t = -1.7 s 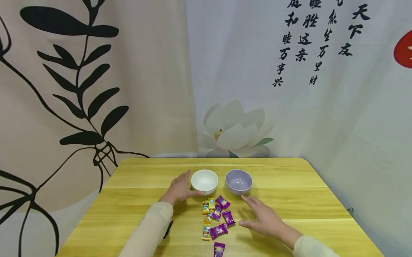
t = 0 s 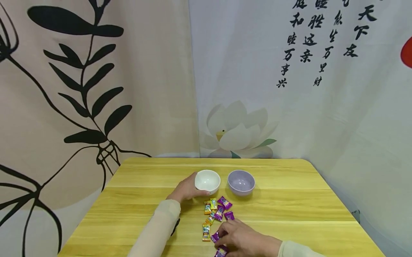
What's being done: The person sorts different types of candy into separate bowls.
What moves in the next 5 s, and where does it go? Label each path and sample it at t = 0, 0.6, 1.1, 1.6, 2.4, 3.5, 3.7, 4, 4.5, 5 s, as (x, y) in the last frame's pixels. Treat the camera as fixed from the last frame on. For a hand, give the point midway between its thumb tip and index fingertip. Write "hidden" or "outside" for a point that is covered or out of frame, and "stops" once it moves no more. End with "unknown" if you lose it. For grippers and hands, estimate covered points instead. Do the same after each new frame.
purple wrapped candy: (221, 253) (220, 241) (221, 200) (219, 179) (209, 187) stops
right hand: (215, 251) (217, 239) (218, 200) (214, 179) (205, 176) (220, 205) (225, 212) (226, 219) (227, 218) (233, 218)

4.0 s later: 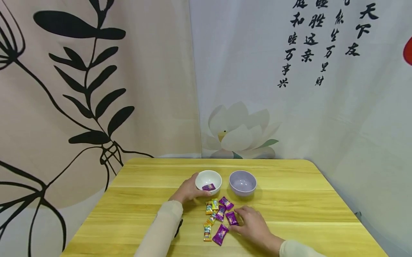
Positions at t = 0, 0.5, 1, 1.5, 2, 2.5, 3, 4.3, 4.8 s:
purple wrapped candy: (232, 218) (233, 215) (236, 216) (233, 207) (223, 188) (218, 176) (214, 175) (211, 185) (211, 185)
right hand: (228, 219) (229, 218) (234, 218) (232, 209) (220, 191) (216, 178) (211, 177) (214, 200) (218, 224)

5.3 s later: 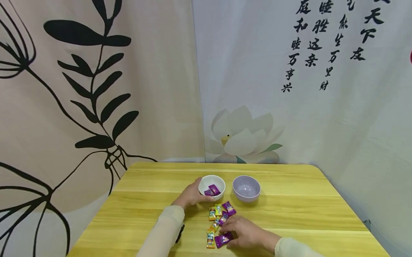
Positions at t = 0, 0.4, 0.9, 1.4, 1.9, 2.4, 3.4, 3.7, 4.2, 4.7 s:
purple wrapped candy: (223, 239) (224, 239) (226, 237) (227, 221) (225, 200) (221, 187) (213, 190) stops
right hand: (219, 239) (222, 239) (223, 236) (223, 221) (221, 201) (216, 188) (212, 181) (213, 186) (218, 208) (219, 216)

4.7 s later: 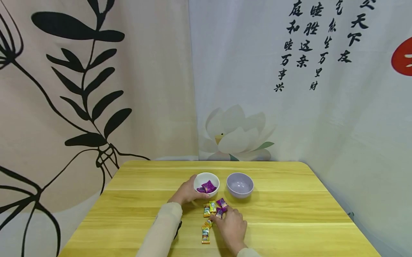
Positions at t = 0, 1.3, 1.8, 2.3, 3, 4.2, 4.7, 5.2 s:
purple wrapped candy: (220, 213) (221, 212) (221, 213) (224, 210) (225, 200) (204, 188) stops
right hand: (214, 213) (221, 216) (221, 215) (222, 211) (223, 198) (205, 177) (213, 179) (222, 190)

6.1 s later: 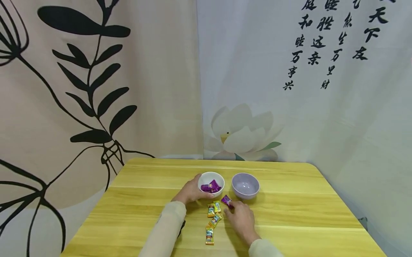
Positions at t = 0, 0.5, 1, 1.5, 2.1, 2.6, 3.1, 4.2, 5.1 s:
purple wrapped candy: (227, 201) (228, 202) (229, 205) (228, 202) (226, 194) (222, 183) (213, 184) stops
left hand: (205, 185) (205, 185) (205, 185) (205, 185) (205, 186) (206, 186) (205, 186) (202, 185) (190, 193)
right hand: (224, 206) (225, 203) (226, 207) (223, 204) (222, 196) (219, 185) (213, 177) (242, 174) (249, 183)

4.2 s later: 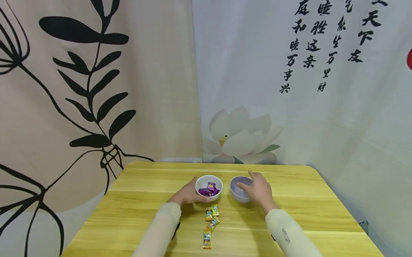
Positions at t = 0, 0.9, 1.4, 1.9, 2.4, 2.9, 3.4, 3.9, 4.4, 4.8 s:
yellow wrapped candy: (207, 240) (207, 240) (207, 240) (207, 240) (207, 240) (207, 239) (209, 243) (209, 242) (214, 227) (219, 203)
left hand: (200, 188) (188, 196) (195, 210) (200, 217) (206, 230) (206, 236) (203, 240) (204, 241) (209, 226) (215, 205)
right hand: (240, 177) (246, 186) stops

